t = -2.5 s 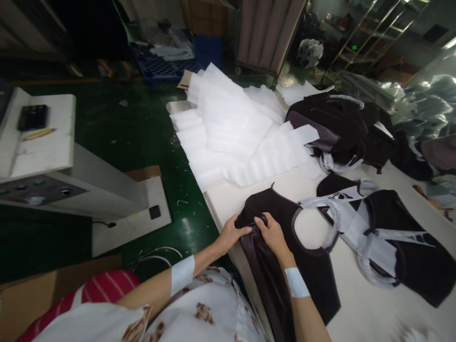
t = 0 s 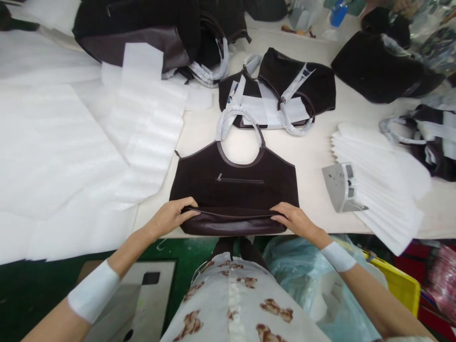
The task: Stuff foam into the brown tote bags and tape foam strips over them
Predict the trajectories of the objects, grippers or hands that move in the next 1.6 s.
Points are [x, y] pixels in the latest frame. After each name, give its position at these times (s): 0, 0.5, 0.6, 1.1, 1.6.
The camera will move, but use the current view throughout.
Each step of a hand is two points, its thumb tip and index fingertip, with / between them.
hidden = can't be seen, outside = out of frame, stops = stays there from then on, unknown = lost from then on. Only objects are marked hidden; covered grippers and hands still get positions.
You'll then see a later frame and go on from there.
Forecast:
dark brown tote bag: [235, 190] [242, 195] [241, 192] [250, 195] [239, 190]
left hand: [199, 212]/[195, 212] [210, 204]/[218, 194] [222, 213]/[230, 202] [230, 219]/[233, 203] [211, 212]/[212, 196]
right hand: [271, 215]/[267, 212] [267, 198]/[274, 204] [268, 198]/[275, 204] [240, 228]/[241, 208] [258, 220]/[263, 199]

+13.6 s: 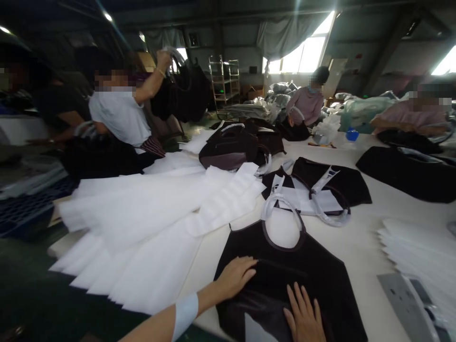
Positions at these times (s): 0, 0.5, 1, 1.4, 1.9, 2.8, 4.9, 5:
dark brown tote bag: [285, 285] [273, 279] stops
white foam strip: hidden hidden [225, 207] [264, 231] [258, 240] [241, 210] [267, 254] [266, 247]
white foam strip: hidden hidden hidden [231, 196] [233, 194] [223, 197] [267, 256] [265, 249]
left hand: [250, 268]/[254, 259] [223, 217]/[219, 204] [217, 204]/[221, 202] [222, 227]/[222, 217] [219, 214]/[219, 209] [217, 202]/[221, 197] [242, 233]/[246, 232] [243, 231]/[245, 232]

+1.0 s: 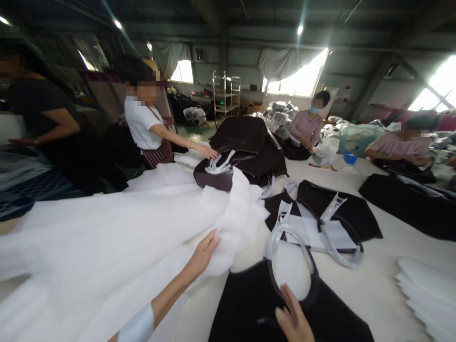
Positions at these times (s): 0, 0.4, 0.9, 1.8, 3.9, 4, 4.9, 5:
white foam strip: [227, 242] [275, 279] [268, 294] [248, 251] [281, 316] [281, 308] [284, 297] [284, 297]
white foam strip: hidden [232, 224] [234, 221] [226, 231] [281, 320] [280, 311] [283, 300] [284, 300]
left hand: [218, 240]/[222, 233] [220, 266]/[220, 250] [217, 247]/[216, 239] [219, 237]/[222, 228] [250, 286]/[253, 281] [252, 283]/[252, 281] [250, 271]/[246, 266] [249, 270]/[246, 266]

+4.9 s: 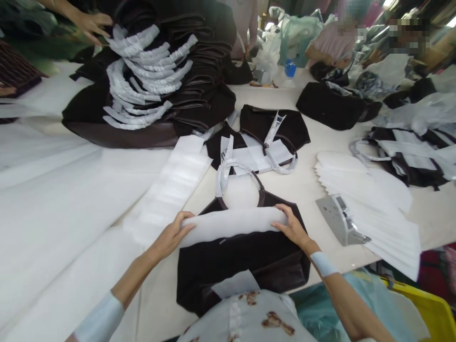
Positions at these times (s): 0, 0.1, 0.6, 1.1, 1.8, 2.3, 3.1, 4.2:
dark brown tote bag: [242, 255] [242, 255] [242, 255] [243, 255] [259, 249] [255, 254] [254, 255] [256, 251]
white foam strip: [234, 224] [234, 224] [239, 232] [239, 237] [324, 146] [242, 186] [234, 208] [242, 212]
white foam strip: [234, 226] [234, 226] [239, 233] [240, 239] [327, 122] [239, 179] [234, 210] [242, 214]
left hand: [195, 223]/[193, 219] [194, 222]/[193, 218] [202, 224]/[205, 228] [211, 201]/[211, 208] [229, 230]/[234, 227] [234, 228]/[231, 223] [232, 235]/[236, 234] [209, 219]/[207, 215]
right hand: [274, 222]/[275, 208] [273, 221]/[275, 211] [277, 230]/[273, 214] [256, 235]/[257, 234] [334, 165]/[334, 163] [258, 181]/[258, 182] [247, 200]/[247, 199] [252, 208]/[253, 210]

